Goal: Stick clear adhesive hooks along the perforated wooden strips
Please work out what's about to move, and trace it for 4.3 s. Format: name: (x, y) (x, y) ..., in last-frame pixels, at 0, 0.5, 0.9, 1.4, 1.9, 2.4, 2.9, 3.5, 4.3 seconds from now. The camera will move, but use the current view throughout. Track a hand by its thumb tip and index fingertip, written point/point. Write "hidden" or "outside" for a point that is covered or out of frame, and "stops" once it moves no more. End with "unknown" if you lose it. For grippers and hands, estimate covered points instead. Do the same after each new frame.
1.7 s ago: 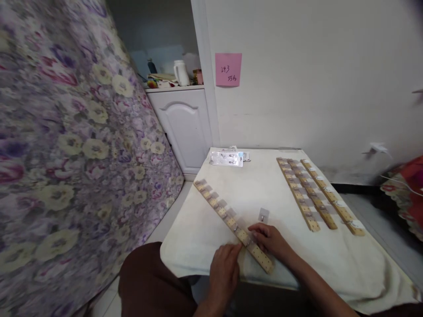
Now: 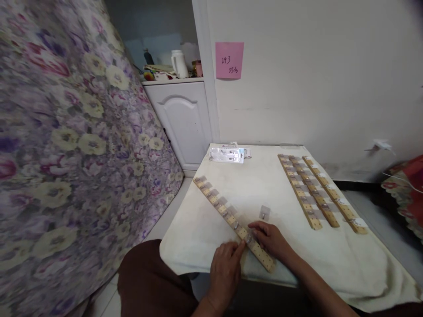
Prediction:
clear adhesive hook: (264, 213) (264, 213) (264, 213) (264, 213) (265, 211) (266, 213) (271, 243) (269, 255) (268, 256)
left hand: (233, 260)/(246, 243) (234, 260)/(246, 243) (234, 260)/(246, 243) (232, 262)/(245, 243) (233, 262)/(243, 245) (234, 262)/(244, 247) (243, 278)/(256, 265) (250, 282)/(264, 264) (252, 281)/(265, 259)
right hand: (254, 232)/(249, 229) (251, 237)/(249, 229) (251, 237)/(250, 228) (254, 234)/(252, 225) (272, 212)/(270, 206) (273, 214)/(274, 213) (280, 239)/(273, 232) (271, 250)/(265, 243) (273, 250)/(268, 244)

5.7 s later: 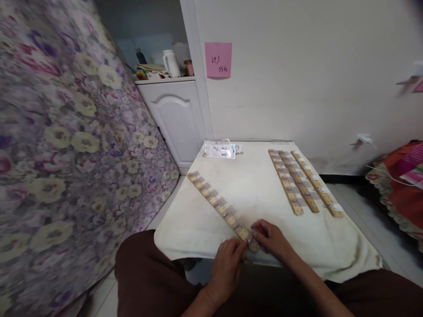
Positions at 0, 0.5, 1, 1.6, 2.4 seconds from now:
left hand: (237, 261)/(250, 241) (237, 261)/(250, 242) (236, 261)/(248, 243) (233, 259)/(243, 246) (228, 258)/(234, 247)
right hand: (253, 234)/(253, 231) (253, 236)/(252, 229) (261, 230)/(260, 226) (254, 254)/(257, 247) (248, 256)/(251, 248)

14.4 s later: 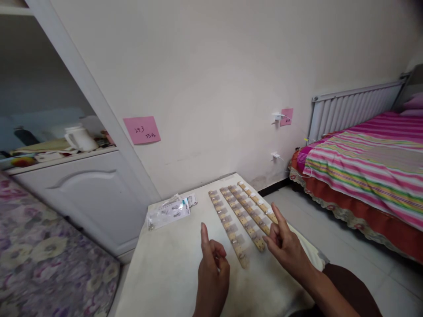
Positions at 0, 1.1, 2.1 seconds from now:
left hand: (222, 256)/(202, 228) (234, 281)/(236, 270) (231, 285)/(236, 272)
right hand: (267, 235)/(275, 205) (250, 272)/(253, 267) (249, 261)/(254, 258)

